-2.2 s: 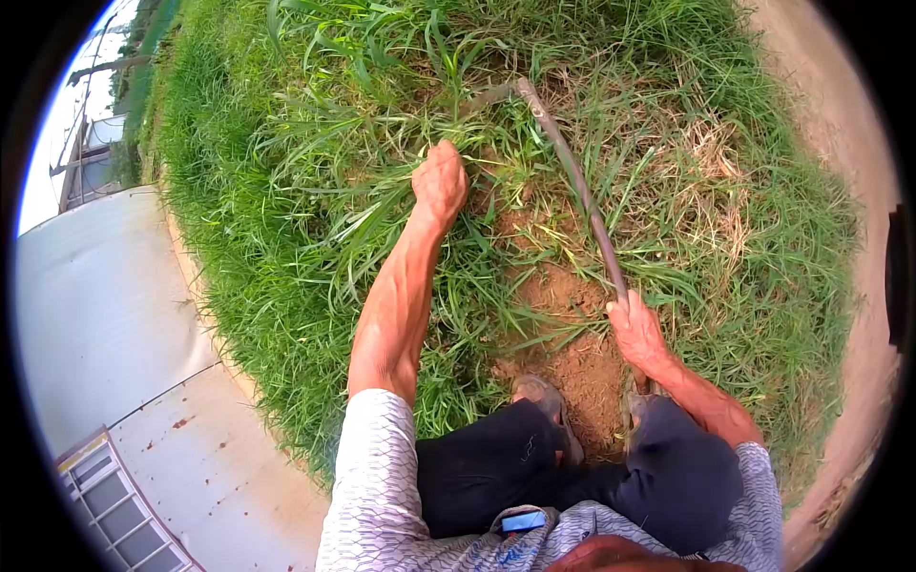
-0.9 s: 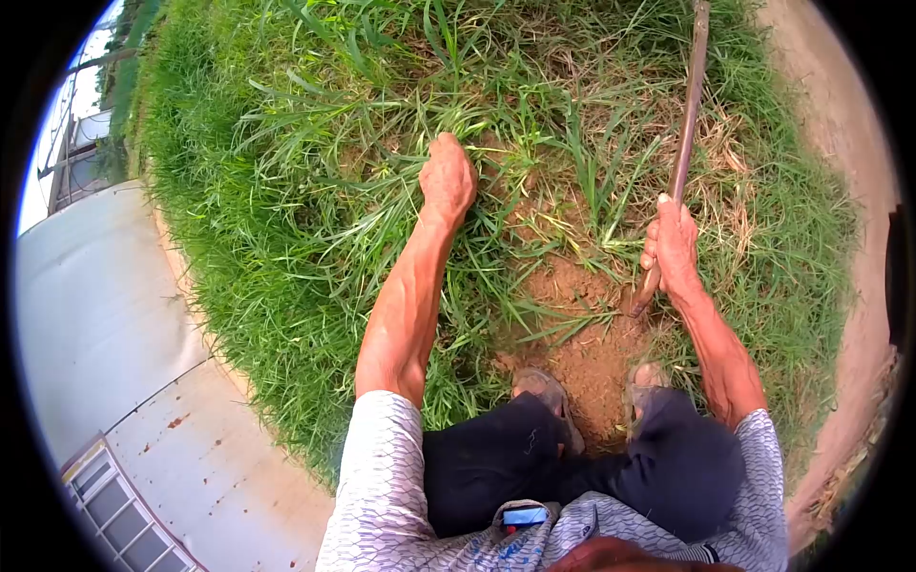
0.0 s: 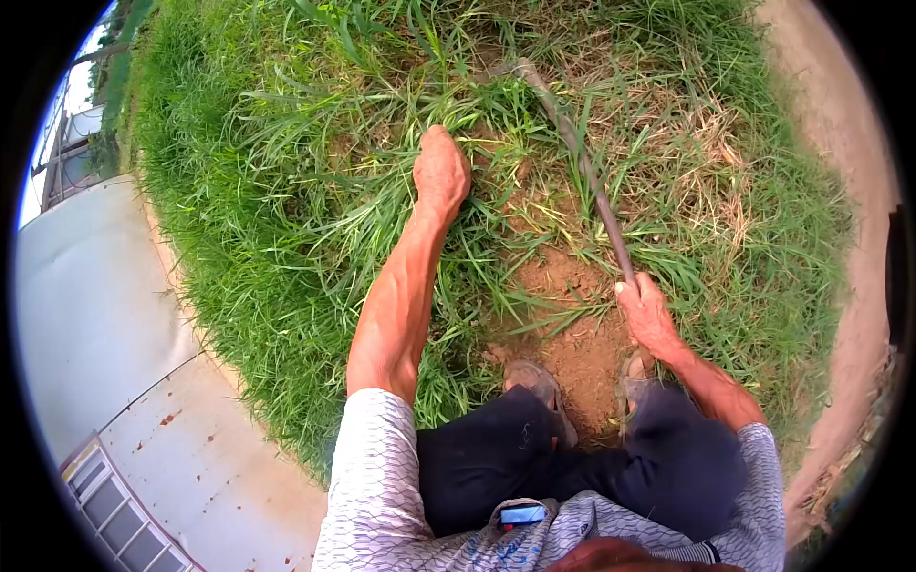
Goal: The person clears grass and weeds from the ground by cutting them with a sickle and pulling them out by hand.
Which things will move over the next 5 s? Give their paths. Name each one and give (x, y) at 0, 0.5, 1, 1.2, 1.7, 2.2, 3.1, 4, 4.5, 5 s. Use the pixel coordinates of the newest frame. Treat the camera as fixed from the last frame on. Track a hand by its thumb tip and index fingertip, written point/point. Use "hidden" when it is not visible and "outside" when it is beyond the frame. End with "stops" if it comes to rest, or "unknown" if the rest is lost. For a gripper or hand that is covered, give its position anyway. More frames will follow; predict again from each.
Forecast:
sickle with long wooden handle: (585, 169) (719, 196) (660, 178) (631, 241) (656, 177) (570, 193) (563, 207) (542, 211) (608, 252) (551, 228)
bunch of long grass with root clump: (405, 189) (446, 230) (514, 262) (468, 242) (544, 350) (460, 239) (468, 271) (443, 289) (439, 306) (470, 320)
left hand: (456, 143)/(446, 142) (512, 253)/(496, 244) (551, 265)/(541, 248) (493, 244)/(493, 226) (576, 375)/(567, 357) (432, 225)/(428, 211) (446, 264)/(421, 232) (396, 264)/(391, 215) (400, 292)/(396, 286) (434, 305)/(429, 292)
right hand: (619, 289)/(626, 294) (698, 315)/(699, 320) (669, 299)/(676, 301) (668, 369)/(678, 367) (674, 307)/(679, 308) (626, 311)/(639, 307) (636, 323)/(650, 314) (620, 324)/(633, 316) (672, 373)/(685, 364) (640, 347)/(654, 336)

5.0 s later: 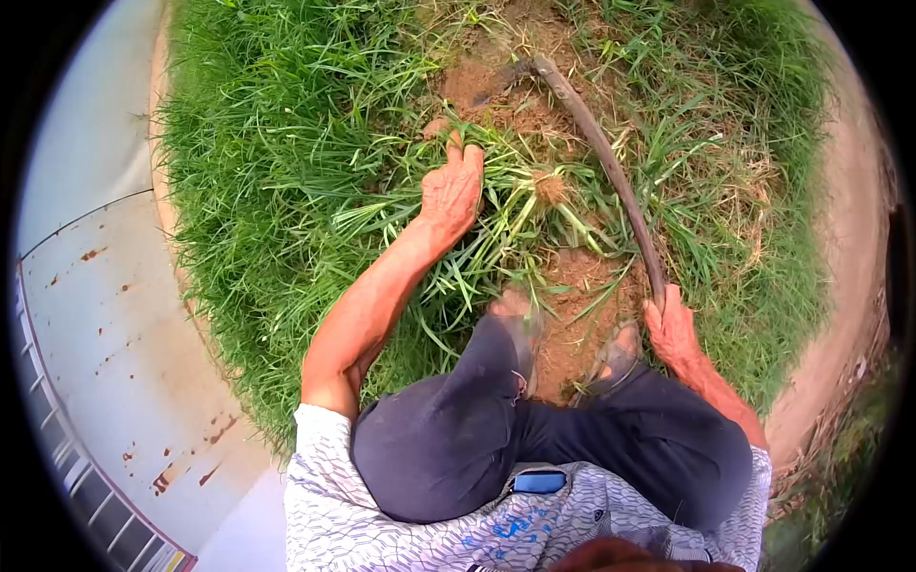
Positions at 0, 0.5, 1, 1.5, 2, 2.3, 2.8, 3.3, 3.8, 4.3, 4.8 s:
sickle with long wooden handle: (611, 164) (662, 231) (565, 173) (617, 165) (558, 201) (606, 250) (587, 183) (600, 152) (671, 234) (736, 75) (535, 109)
bunch of long grass with root clump: (501, 212) (510, 266) (469, 213) (462, 236) (453, 218) (465, 249) (484, 287) (471, 232) (489, 223) (681, 108) (681, 108)
left hand: (468, 181)/(472, 164) (494, 239)/(498, 231) (430, 186)/(429, 166) (431, 195)/(433, 187) (418, 182)/(416, 172) (437, 218)/(435, 208) (458, 273)/(463, 265) (432, 192)/(430, 174) (468, 189)/(471, 185) (508, 111)/(501, 91) (390, 103)/(386, 107)
right hand: (652, 309)/(665, 305) (678, 380)/(689, 378) (619, 303)/(634, 296) (655, 314)/(665, 307) (623, 333)/(636, 325) (662, 370)/(672, 360) (644, 324)/(654, 317) (638, 290)/(652, 285) (689, 370)/(699, 366) (751, 262)/(755, 266) (594, 239)/(613, 235)

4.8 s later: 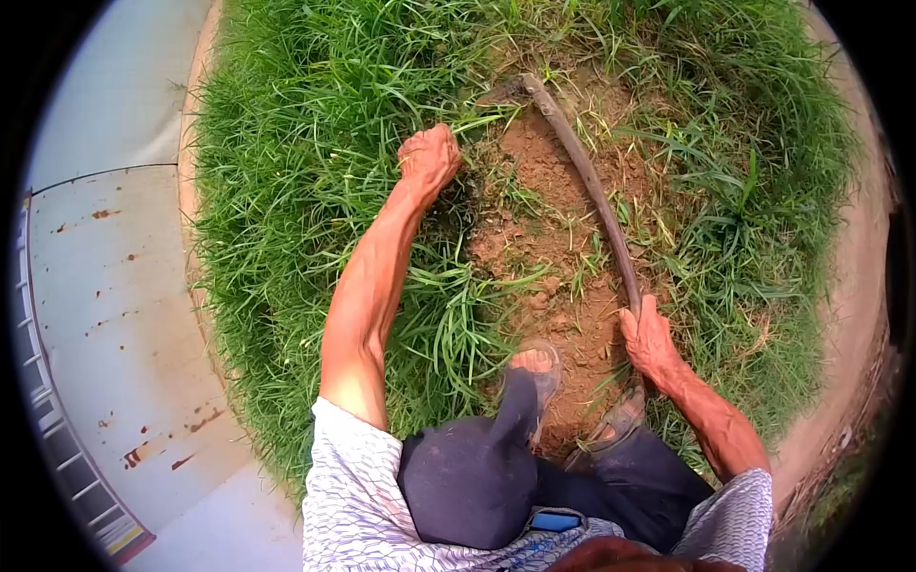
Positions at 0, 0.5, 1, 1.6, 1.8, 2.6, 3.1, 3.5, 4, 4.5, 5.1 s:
sickle with long wooden handle: (590, 179) (602, 127) (553, 126) (541, 125) (546, 180) (579, 201) (581, 134) (578, 111) (589, 165) (588, 188) (595, 165)
small tuft of thin weeds: (455, 129) (446, 103) (430, 101) (426, 104) (427, 105) (443, 119) (464, 78) (471, 70) (465, 75) (448, 109) (429, 112)
left hand: (451, 143)/(444, 147) (445, 108)/(429, 86) (421, 102)/(413, 104) (415, 104)/(413, 102) (411, 111)/(411, 108) (444, 116)/(439, 119) (455, 83)/(442, 70) (459, 65)/(442, 52) (461, 66)/(444, 60) (428, 112)/(426, 103) (415, 130)/(416, 117)
right hand: (624, 313)/(641, 311) (624, 247)/(638, 250) (576, 240)/(594, 246) (565, 253)/(581, 253) (597, 306)/(614, 309) (627, 327)/(641, 325) (601, 263)/(619, 268) (586, 232)/(603, 237) (611, 305)/(629, 305) (615, 316)/(630, 312) (615, 293)/(631, 295)

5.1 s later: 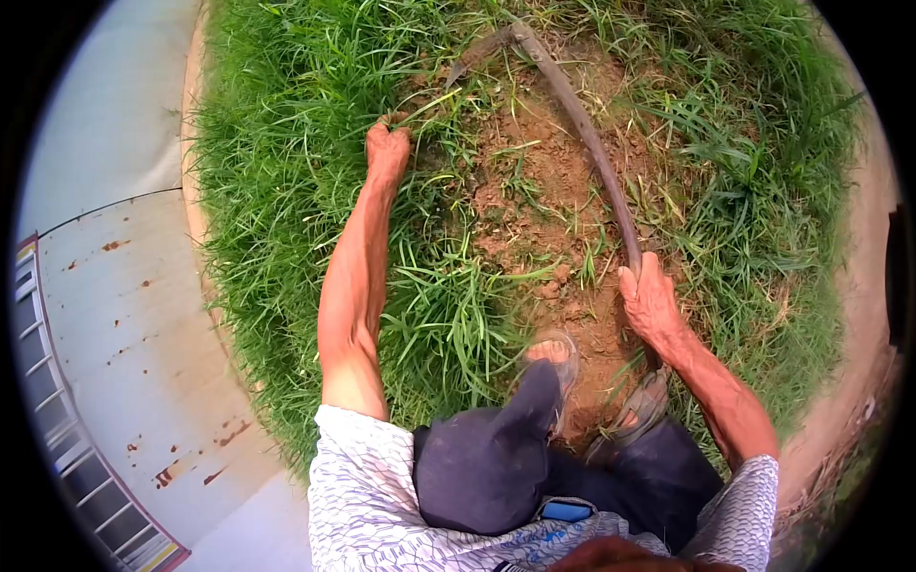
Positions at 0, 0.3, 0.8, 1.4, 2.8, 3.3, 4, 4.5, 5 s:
sickle with long wooden handle: (594, 146) (615, 231) (691, 226) (697, 265) (667, 145) (684, 152) (692, 221) (635, 171) (664, 204)
small tuft of thin weeds: (419, 110) (430, 132) (511, 171) hidden (520, 155) (485, 93) (508, 70) (471, 127) (576, 268)
left hand: (408, 130)/(407, 117) (409, 139)/(410, 127) (513, 203)/(530, 176) (478, 111)/(460, 81) (508, 172)/(493, 159) (496, 100)/(481, 95) (507, 58)/(501, 63) (457, 131)/(453, 114) (543, 288)/(545, 274)
right hand: (626, 278)/(643, 278) (663, 359)/(677, 356) (713, 367)/(721, 368) (703, 399)/(710, 400) (672, 272)/(687, 270) (688, 318)/(699, 313) (696, 389)/(705, 383) (674, 323)/(681, 312) (689, 355)/(695, 343)

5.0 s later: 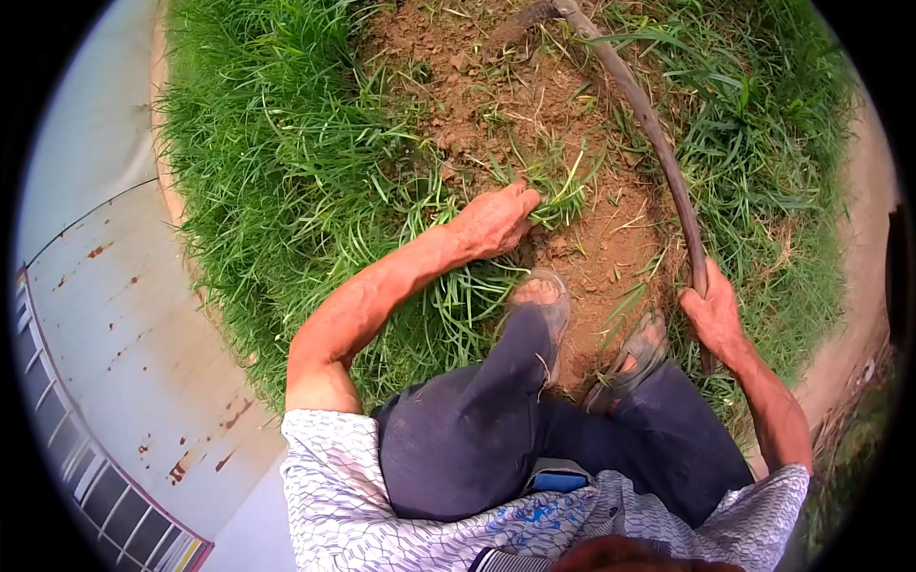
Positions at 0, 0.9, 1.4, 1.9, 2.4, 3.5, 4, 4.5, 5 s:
sickle with long wooden handle: (651, 129) (740, 150) (691, 162) (593, 144) (570, 168) (600, 167) (603, 162) stops
left hand: (524, 224)/(524, 208) (473, 136)/(464, 121) (408, 121)/(402, 111) (401, 117)/(392, 114) (389, 109)/(386, 110) (403, 169)/(396, 166) (412, 180)/(411, 179) (429, 218)/(431, 212) (402, 179)/(396, 170)
right hand: (688, 293)/(695, 281) (737, 321)/(745, 313) (708, 335)/(715, 327) (650, 292)/(660, 277) (637, 314)/(642, 297) (663, 314)/(663, 296) (673, 310)/(678, 295) stops

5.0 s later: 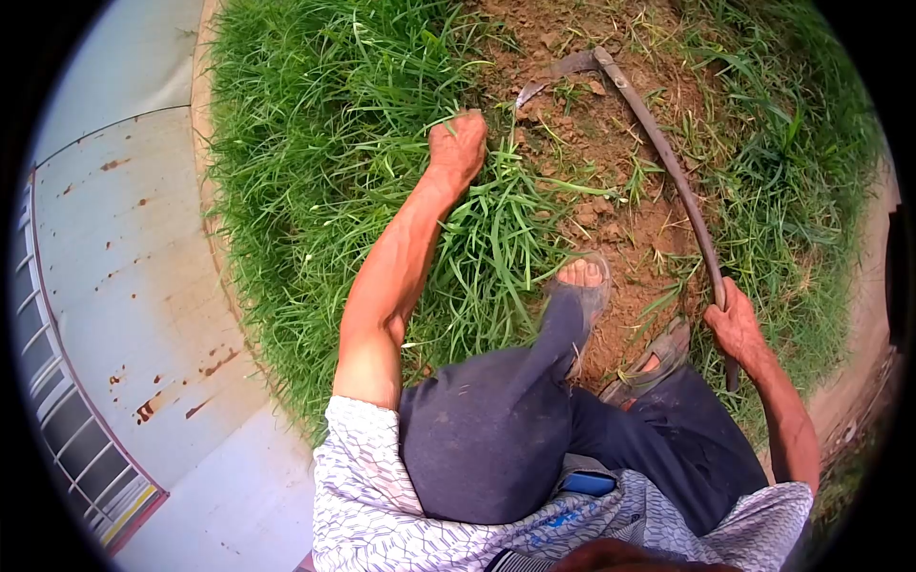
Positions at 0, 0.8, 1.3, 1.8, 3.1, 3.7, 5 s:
sickle with long wooden handle: (667, 154) (665, 154) (665, 149) (679, 166) outside (760, 51) (837, 155)
left hand: (472, 134)/(467, 124) (456, 138)/(451, 133) (364, 112)/(374, 118) (535, 170)/(525, 170) (493, 78)/(480, 83) (502, 117)/(499, 122) (726, 4)/outside
right hand: (712, 311)/(721, 301) (705, 310)/(714, 298) (714, 309)/(723, 297) (723, 337)/(727, 328) (698, 159)/(715, 140) (776, 231)/(780, 246) (802, 182)/(796, 196)

